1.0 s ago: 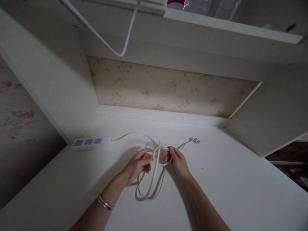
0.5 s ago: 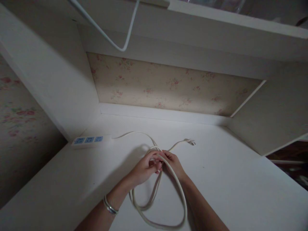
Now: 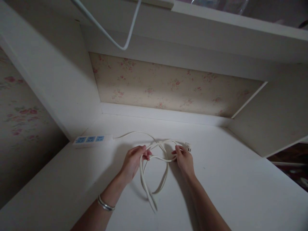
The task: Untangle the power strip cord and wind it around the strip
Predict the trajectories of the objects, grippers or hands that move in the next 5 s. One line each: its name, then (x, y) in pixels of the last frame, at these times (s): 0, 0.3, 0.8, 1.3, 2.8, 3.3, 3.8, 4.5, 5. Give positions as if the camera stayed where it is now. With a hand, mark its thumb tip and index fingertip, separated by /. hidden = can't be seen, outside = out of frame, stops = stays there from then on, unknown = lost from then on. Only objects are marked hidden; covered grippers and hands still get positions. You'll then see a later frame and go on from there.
white power strip with cord: (91, 140) (91, 140) (91, 140) (82, 142) (91, 139) (92, 138) (92, 140) (92, 140) (87, 145)
left hand: (145, 148)/(148, 154) (140, 145)/(138, 135) (140, 146)/(140, 138) (148, 155)/(149, 150) (134, 138)/(133, 143) (147, 142)/(148, 147) (157, 143)/(157, 152) (108, 147)/(108, 134) (102, 149)/(99, 143)
right hand: (177, 146)/(174, 148) (190, 146)/(190, 146) (179, 150)/(178, 140) (170, 129)/(167, 138) unknown

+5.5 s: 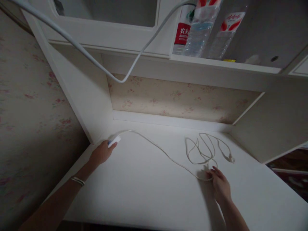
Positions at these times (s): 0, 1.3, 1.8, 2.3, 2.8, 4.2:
white power strip with cord: (106, 146) (134, 171) (145, 169) (138, 165) (134, 165) (139, 174)
left hand: (115, 144)/(110, 145) (142, 177)/(147, 165) (161, 192)/(157, 160) (149, 172)/(148, 154) (146, 172)/(149, 158) (150, 189)/(146, 167)
right hand: (213, 170)/(216, 168) (152, 153)/(153, 150) (145, 163)/(148, 166) unknown

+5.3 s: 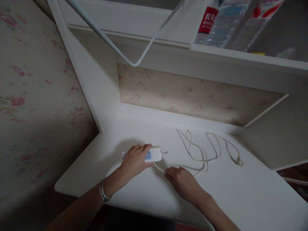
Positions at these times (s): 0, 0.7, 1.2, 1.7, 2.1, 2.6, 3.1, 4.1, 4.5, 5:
white power strip with cord: (142, 155) (160, 181) (157, 168) (150, 159) (149, 163) (157, 177) (152, 160) (150, 163) (153, 175) (157, 174)
left hand: (152, 163)/(151, 151) (168, 192)/(172, 176) (164, 178)/(167, 162) (154, 162)/(157, 153) (152, 163)/(158, 157) (162, 185)/(169, 171) (155, 171)/(161, 150) (149, 170)/(155, 160) (154, 185)/(163, 171) (159, 183)/(167, 168)
right hand: (167, 175)/(169, 179) (174, 163)/(177, 165) (169, 166)/(172, 173) (163, 176)/(163, 185) (167, 180)/(175, 184) (168, 146)/(175, 159) (163, 158)/(163, 168) (159, 160)/(166, 166) (159, 152)/(169, 164) (165, 145)/(166, 159)

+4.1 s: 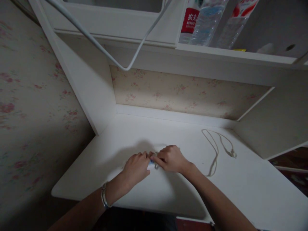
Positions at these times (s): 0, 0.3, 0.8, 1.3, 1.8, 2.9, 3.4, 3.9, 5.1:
white power strip with cord: (146, 162) (149, 172) (153, 171) (150, 158) (142, 151) (155, 174) (145, 152) (153, 169) (154, 157)
left hand: (146, 168)/(151, 158) (151, 182)/(159, 168) (155, 180)/(161, 164) (154, 165)/(158, 151) (145, 153)/(151, 145) (161, 184)/(165, 166) (149, 154)/(152, 146) (156, 171)/(160, 165) (158, 164)/(161, 150)
right hand: (154, 157)/(162, 163) (154, 149)/(164, 160) (160, 143)/(162, 156) (161, 153)/(157, 167) (158, 175)/(162, 178) (161, 148)/(162, 163) (159, 174)/(162, 177) (159, 156)/(169, 164) unknown

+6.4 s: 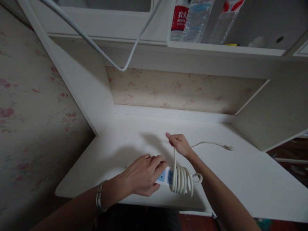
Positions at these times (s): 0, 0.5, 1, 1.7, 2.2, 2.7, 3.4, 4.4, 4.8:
white power strip with cord: (161, 175) (157, 157) (149, 147) (164, 175) (146, 140) (157, 166) (153, 154) (153, 165) (154, 168)
left hand: (159, 183)/(166, 166) (158, 163)/(159, 149) (147, 151)/(150, 141) (162, 182)/(167, 164) (146, 144)/(147, 135) (156, 170)/(163, 160) (154, 160)/(155, 145) (154, 172)/(156, 161) (159, 183)/(158, 162)
right hand: (166, 134)/(173, 147) (163, 150)/(162, 161) (164, 154)/(171, 159) (163, 143)/(170, 154) (168, 160)/(174, 165) (166, 146)/(176, 153) unknown

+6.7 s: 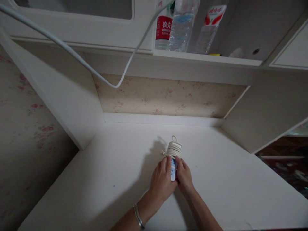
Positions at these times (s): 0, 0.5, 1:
white power strip with cord: (173, 162) (190, 147) (196, 145)
left hand: (172, 178)/(171, 157) (159, 174)/(158, 162) (159, 174)/(160, 166)
right hand: (177, 157)/(172, 158) (192, 142)/(190, 144) (197, 140)/(195, 141)

